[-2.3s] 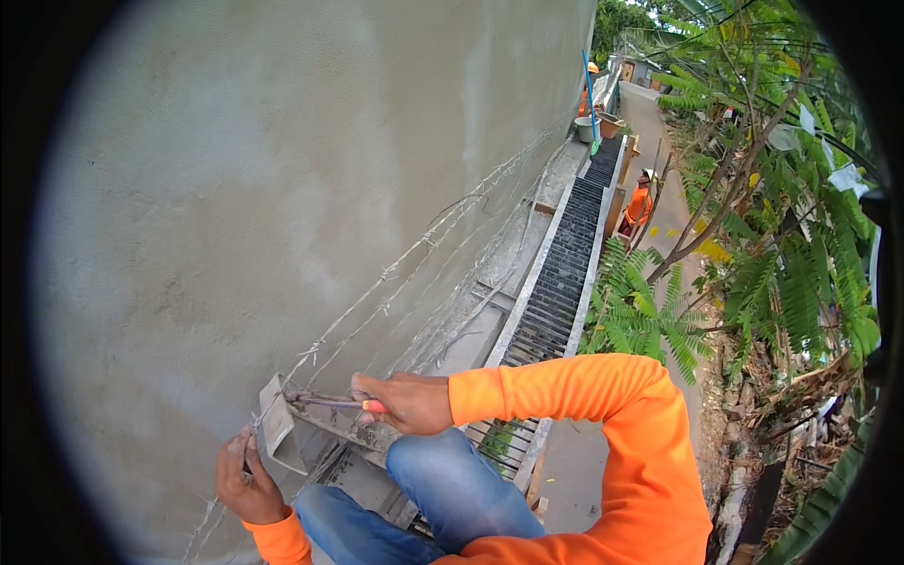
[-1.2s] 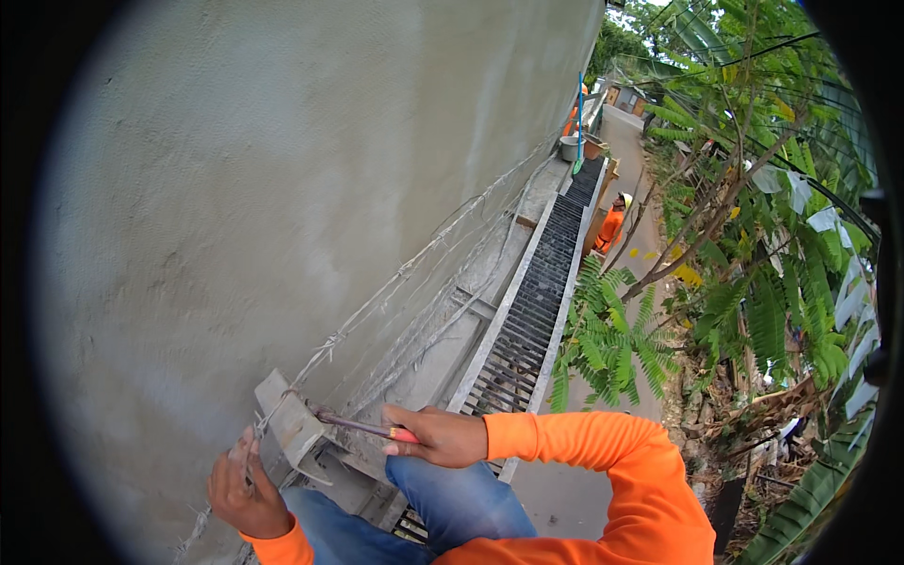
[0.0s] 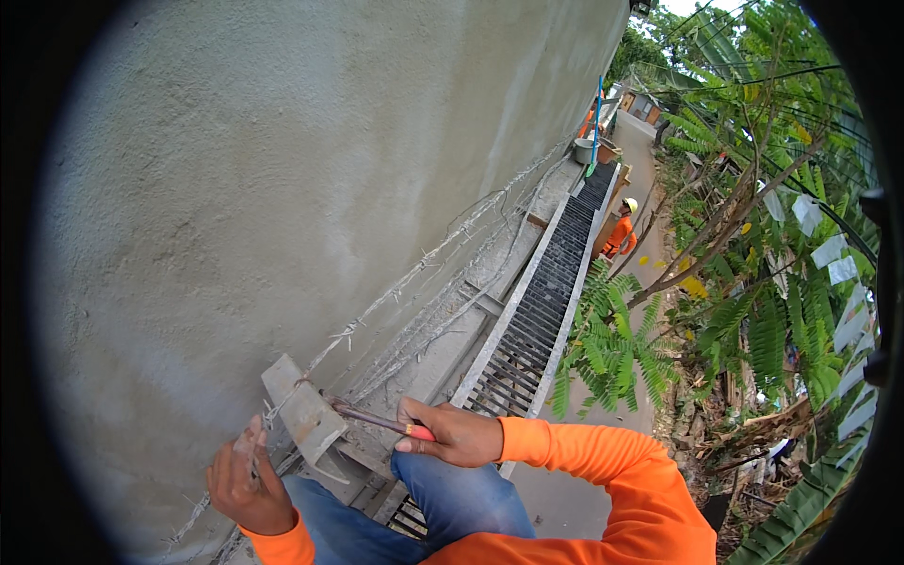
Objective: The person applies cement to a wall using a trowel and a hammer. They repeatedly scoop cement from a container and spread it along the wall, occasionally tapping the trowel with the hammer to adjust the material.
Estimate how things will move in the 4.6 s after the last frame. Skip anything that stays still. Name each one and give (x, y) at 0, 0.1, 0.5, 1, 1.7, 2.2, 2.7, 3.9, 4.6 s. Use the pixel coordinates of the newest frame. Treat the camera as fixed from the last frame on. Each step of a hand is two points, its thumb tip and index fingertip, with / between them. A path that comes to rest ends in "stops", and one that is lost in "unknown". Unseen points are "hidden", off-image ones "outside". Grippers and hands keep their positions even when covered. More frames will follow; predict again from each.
red-handled pincers: (387, 422) (387, 423) (387, 422) (387, 421) (384, 420) (369, 404) (377, 390) (361, 369) (315, 336)
upper barbed wire strand: (346, 332) (346, 332) (346, 331) (347, 329) (344, 328) (340, 327) (342, 323) (332, 315) (261, 378)
left hand: (252, 439)/(250, 425) (253, 438)/(250, 424) (253, 438)/(250, 424) (251, 436)/(248, 422) (249, 434)/(244, 420) (252, 428)/(248, 416) (251, 425)/(248, 415) (239, 413)/(237, 403) (244, 405)/(242, 390)
right hand: (401, 449)/(412, 429) (401, 448)/(412, 430) (401, 447)/(412, 429) (399, 447)/(411, 428) (395, 446)/(408, 426) (382, 424)/(377, 414) (387, 410)/(381, 401) (406, 387)/(401, 361) (345, 325)/(340, 301)

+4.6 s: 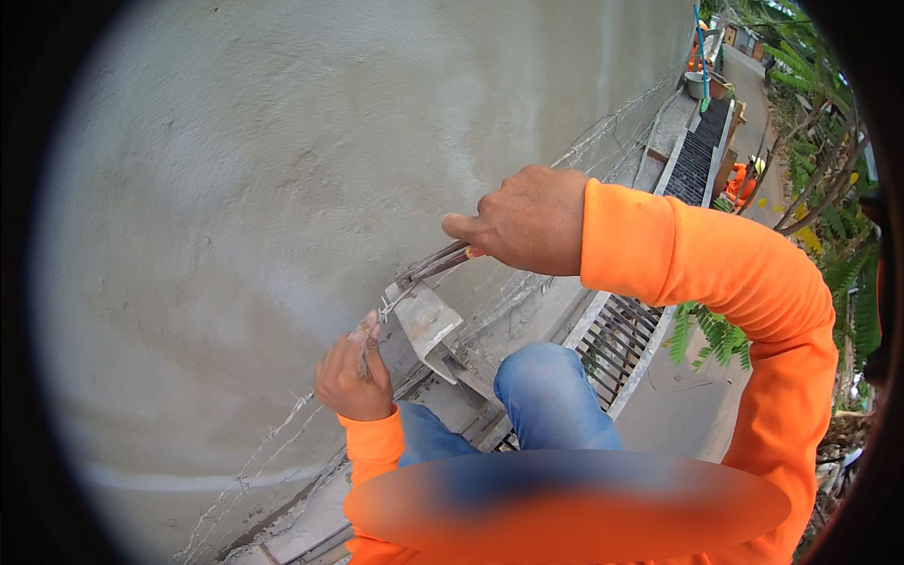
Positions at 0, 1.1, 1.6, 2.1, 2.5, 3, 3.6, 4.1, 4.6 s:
red-handled pincers: (449, 257) (607, 374) (614, 382) (609, 377) hidden hidden hidden (567, 284) (525, 241)
upper barbed wire strand: (391, 304) (476, 257) (452, 263) (446, 261) (330, 382) (321, 380) (442, 280) (436, 272) (422, 251)
left hand: (372, 330)/(371, 316) (374, 353)/(369, 348) (367, 341)/(365, 335) (370, 336)/(366, 331) (395, 326)/(394, 321) (384, 318)/(385, 314) (384, 337)/(384, 330) (365, 337)/(366, 328) (346, 318)/(344, 310)
right hand: (479, 245)/(474, 223) (604, 382)/(610, 379) (608, 397)/(617, 390) (604, 390)/(612, 389) (593, 355)/(600, 348) (606, 369)/(611, 365) (604, 389)/(613, 379) (551, 308)/(561, 300) (497, 245)/(512, 242)

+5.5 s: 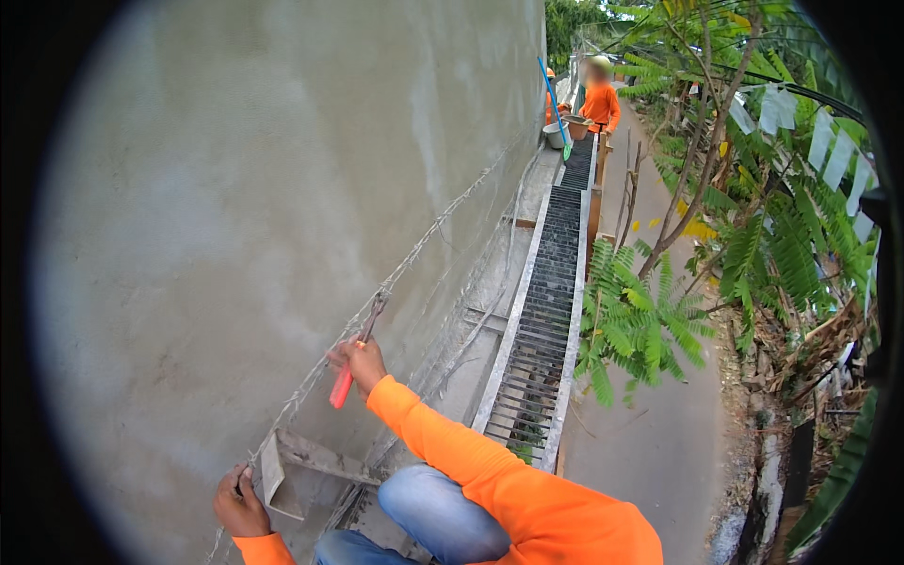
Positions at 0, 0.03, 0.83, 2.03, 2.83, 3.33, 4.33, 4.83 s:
red-handled pincers: (363, 339) (361, 338) (354, 338) (370, 336) (371, 331) (372, 336) (359, 320) (360, 311)
lower barbed wire strand: hidden hidden (253, 469) (262, 396) (219, 477) (234, 486) (267, 503) (278, 518)
left hand: (242, 474)/(242, 470) (241, 473)/(241, 469) (244, 467)/(259, 467) (242, 471)/(215, 444) (235, 449)/(233, 436) (259, 457)/(262, 447) outside (252, 559)/outside
right hand: (342, 347)/(349, 338) (341, 347)/(347, 337) (328, 343)/(341, 337) (346, 342)/(355, 336) (360, 306)/(356, 325) (360, 306)/(353, 320) (349, 293)/(342, 300) (347, 288)/(341, 289)

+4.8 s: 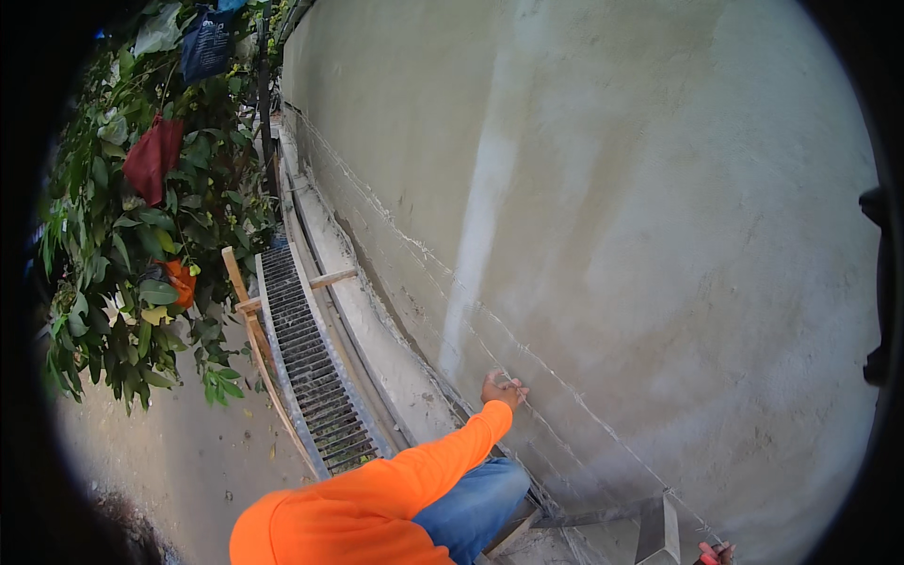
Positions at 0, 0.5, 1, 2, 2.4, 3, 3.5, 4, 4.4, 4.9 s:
red-handled pincers: (708, 555) (705, 545) (702, 555) outside (705, 546) (683, 518) (690, 523) (673, 552) (700, 558) outside
upper barbed wire strand: (665, 489) (668, 481) (644, 477) (663, 511) (666, 510) (666, 510) (666, 510) (665, 509) (670, 498) (651, 487)
lower barbed wire strand: (558, 439) (548, 457) (571, 445) (590, 418) (599, 431) (591, 418) (605, 439) (603, 437) (675, 523) (675, 523)
left hand: (517, 384)/(501, 372) (502, 399)/(486, 388) (519, 378)/(515, 375) (521, 328)/(515, 321) (518, 328)/(511, 322) (517, 325)/(512, 320) (510, 327)/(505, 324) (511, 329)/(506, 325) (524, 301)/(518, 295) (527, 329)/(513, 306)
right hand: (729, 546)/(730, 539) (724, 535)/(722, 526) (710, 536)/(707, 530) (711, 562)/(701, 561) (691, 546)/(704, 548) (684, 523)/(691, 516) (685, 531)/(696, 532) (681, 532)/(678, 543) (705, 538)/(705, 550) (708, 564)/outside

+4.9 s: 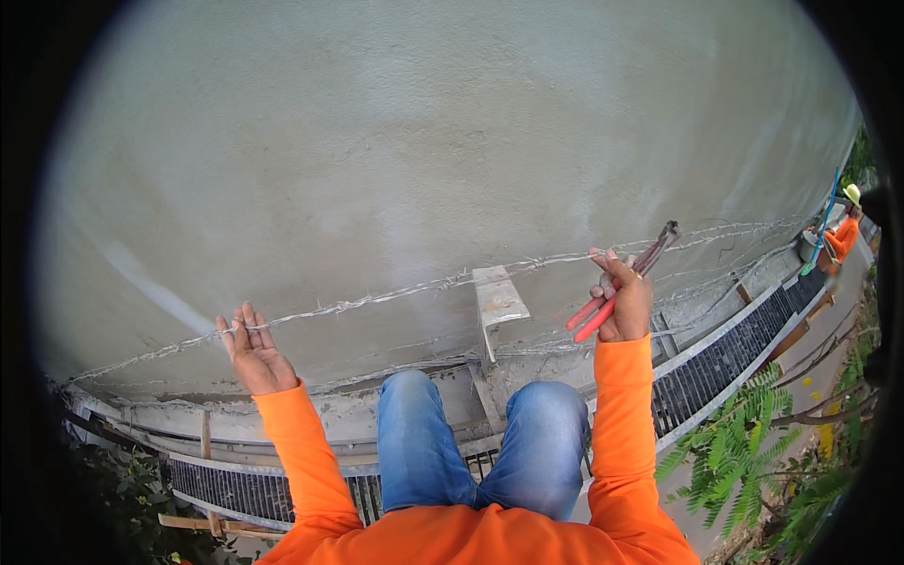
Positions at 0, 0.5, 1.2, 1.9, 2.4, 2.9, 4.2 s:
red-handled pincers: (626, 280) (641, 287) (664, 298) (659, 307) (655, 326) (622, 422) hidden
upper barbed wire strand: (452, 281) (393, 258) (561, 289) (515, 286) (511, 289) (485, 269) (575, 286)
left hand: (236, 321)/(225, 317) (234, 309)/(225, 306) (476, 339)/(454, 282) (496, 326)/(481, 305) (493, 325)/(478, 311) (480, 315)/(462, 310) (404, 342)/(386, 314)
right hand: (610, 256)/(620, 262) (648, 239)/(632, 236) (650, 273)/(664, 285) (639, 281)/(653, 297) (640, 309)/(645, 317) (614, 426)/(631, 427) (628, 350)/(626, 353)

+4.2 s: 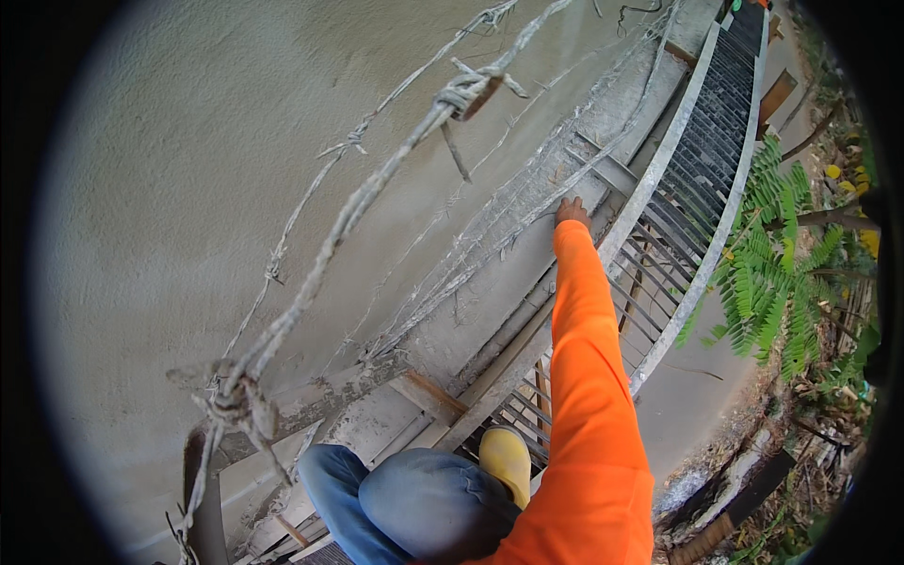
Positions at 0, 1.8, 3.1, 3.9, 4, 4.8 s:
short thin tie wire: hidden hidden outside (149, 530) (150, 530) (165, 550)
left hand: outside outside outside/(178, 559) (154, 561)/(152, 538) (155, 562)/(153, 539) (151, 553)/(153, 536)
right hand: (562, 202)/(563, 204) (547, 222)/(543, 222) unknown

